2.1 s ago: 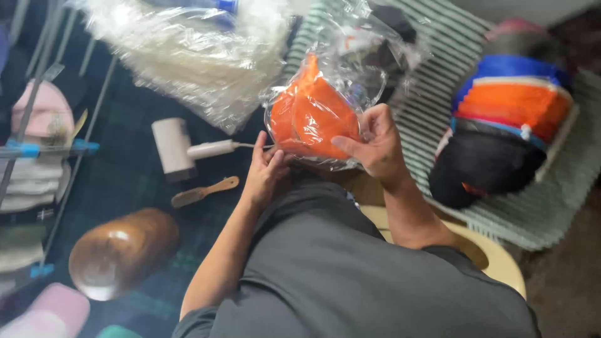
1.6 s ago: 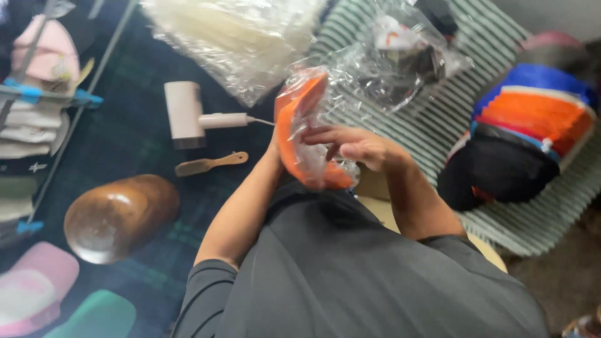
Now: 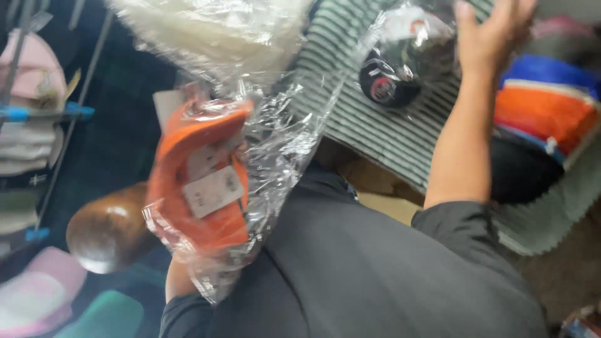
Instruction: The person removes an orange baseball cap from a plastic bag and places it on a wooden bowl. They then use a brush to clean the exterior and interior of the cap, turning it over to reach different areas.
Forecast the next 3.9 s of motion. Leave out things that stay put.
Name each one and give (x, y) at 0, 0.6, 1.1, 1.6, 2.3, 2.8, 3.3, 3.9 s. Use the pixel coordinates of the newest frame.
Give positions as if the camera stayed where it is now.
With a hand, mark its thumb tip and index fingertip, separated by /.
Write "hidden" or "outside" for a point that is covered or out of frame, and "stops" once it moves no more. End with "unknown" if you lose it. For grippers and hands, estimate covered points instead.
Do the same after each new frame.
orange baseball cap: (202, 178) (219, 231) (173, 189) (148, 237) (145, 232) (153, 205) (235, 114) (228, 153)
clear plastic bag: (242, 169) (177, 182) (126, 191) (115, 239) (101, 232) (112, 238) (79, 293) (101, 214)
left hand: (261, 95)/(265, 98) (189, 224)/(161, 200) (85, 276)/(69, 258) (95, 303)/(65, 301) (108, 297)/(73, 297) (105, 310)/(70, 313) outside (127, 273)/(116, 280)

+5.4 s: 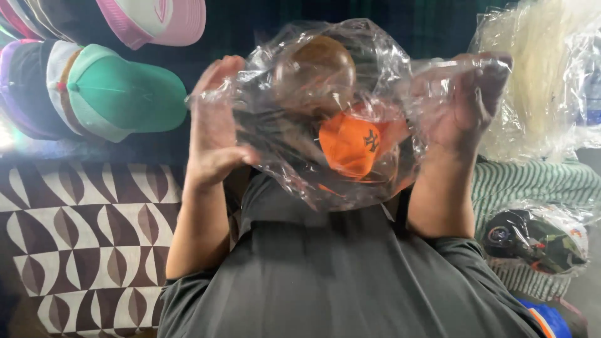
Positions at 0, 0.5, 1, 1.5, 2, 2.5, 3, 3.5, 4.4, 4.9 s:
clear plastic bag: (333, 113) (317, 64) (316, 51) outside outside outside outside outside (317, 17) (317, 17)
left hand: (246, 161)/(221, 71) (236, 66)/(225, 59) (257, 88)/(235, 58) unknown
right hand: (464, 69)/(473, 65) (385, 92)/(398, 48) (381, 79)/(391, 41) outside (352, 0)/(338, 5) (311, 11)/outside (314, 2)/outside outside (333, 93)/(353, 56) (330, 91)/(352, 57)

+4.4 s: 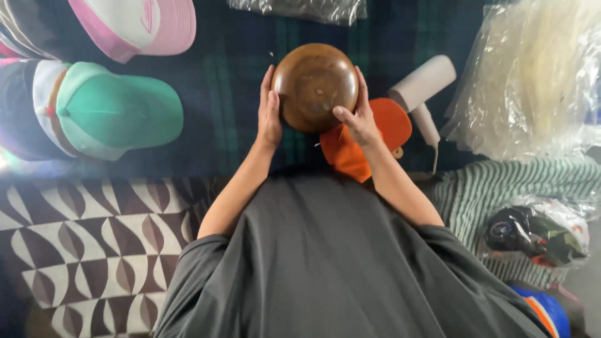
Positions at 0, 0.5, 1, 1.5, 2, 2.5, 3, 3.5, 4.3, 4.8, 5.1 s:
orange baseball cap: (364, 139) (364, 139) (360, 146) (360, 158) (368, 168) (348, 162) (322, 149) (316, 105) stops
left hand: (274, 89)/(273, 65) (278, 93)/(274, 71) (307, 158)/(305, 150) (343, 173)/(341, 170) (325, 173)/(322, 147) (296, 153)/(306, 131) (281, 127)/(288, 105) (288, 65)/(296, 58) (268, 60)/(274, 56) (282, 124)/(278, 116) (271, 112)/(266, 96)
right hand: (338, 107)/(359, 66) (336, 105)/(358, 67) (345, 154)/(356, 140) (364, 128)/(367, 116) (415, 143)/(405, 136) (398, 150)/(376, 116) (359, 133)/(342, 108) (357, 78)/(351, 63) (346, 58)/(348, 61) (354, 119)/(361, 99) (365, 102)/(367, 81)

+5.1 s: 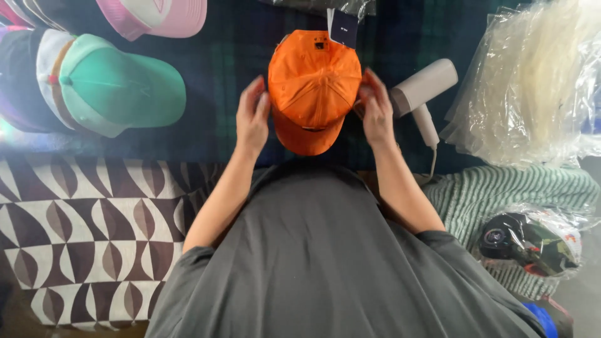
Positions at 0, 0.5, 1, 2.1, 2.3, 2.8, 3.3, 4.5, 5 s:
orange baseball cap: (314, 90) (313, 86) (311, 91) (308, 85) (312, 82) (310, 78) (313, 79) (313, 79) (320, 80)
wooden brush: (360, 110) (360, 110) (360, 110) (360, 110) (360, 110) (360, 110) (363, 105) (399, 82) (344, 49)
left hand: (269, 94)/(264, 79) (291, 30)/(303, 31) (270, 45)/(277, 32) (306, 24)/(314, 15) (308, 20)/(312, 13) (269, 98)/(268, 92) (266, 80)/(265, 67) (268, 91)/(259, 71) (291, 47)/(295, 28)
right hand: (363, 91)/(366, 70) (356, 45)/(344, 48) (366, 52)/(343, 41) (331, 29)/(322, 17) (332, 27)/(320, 15) (344, 106)/(348, 89) (356, 90)/(361, 69) (392, 109)/(399, 93) (370, 71)/(368, 49)

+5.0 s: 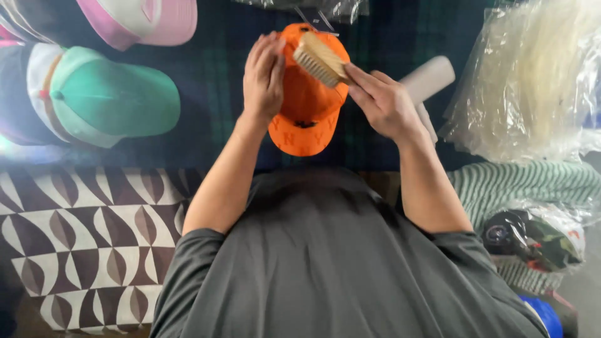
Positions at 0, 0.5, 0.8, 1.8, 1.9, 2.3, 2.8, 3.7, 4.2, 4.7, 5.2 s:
orange baseball cap: (308, 92) (304, 91) (305, 92) (302, 93) (304, 92) (306, 93) (308, 95) (310, 89) (300, 93) (300, 95) (294, 87)
wooden brush: (329, 64) (351, 49) (347, 72) (346, 95) (334, 65) (367, 75) (358, 108) (369, 72) (307, 48) (308, 59) (266, 21)
left hand: (276, 62)/(280, 43) (299, 40)/(303, 22) (297, 38)/(302, 22) (295, 38)/(299, 23) (295, 38)/(299, 24) (294, 37)/(299, 24) (295, 37)/(299, 23) (295, 79)/(297, 71) (280, 69)/(284, 43) (289, 62)/(299, 35) (255, 35)/(270, 40)
right hand: (357, 82)/(354, 60) (359, 85)/(357, 70) (361, 104)/(363, 84) (359, 127)/(363, 107) (355, 98)/(353, 79) (371, 101)/(374, 85) (356, 131)/(359, 116) (361, 115)/(369, 105) (333, 58)/(328, 42) (346, 56)/(348, 57) (329, 61)/(325, 50)

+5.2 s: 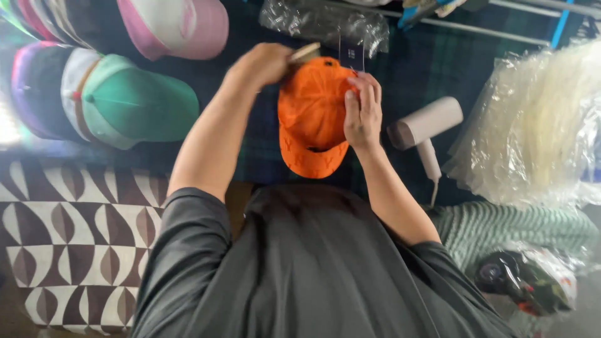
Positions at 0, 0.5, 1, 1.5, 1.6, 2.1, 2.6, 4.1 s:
wooden brush: (300, 54) (271, 67) (268, 99) (271, 134) (271, 124) (305, 79) (264, 108) (272, 133)
left hand: (286, 64)/(299, 68) (263, 91)/(264, 71) (270, 126)/(261, 106) (270, 145)/(264, 131) (272, 143)/(263, 123) (285, 102)/(286, 82) (262, 114)/(261, 103) (275, 147)/(266, 129)
right hand: (353, 95)/(349, 84) (353, 94)/(350, 82) (348, 95)/(355, 74) (351, 101)/(362, 79) (350, 104)/(362, 82) (352, 100)/(364, 80) (352, 101)/(364, 81) (361, 79)/(357, 69)

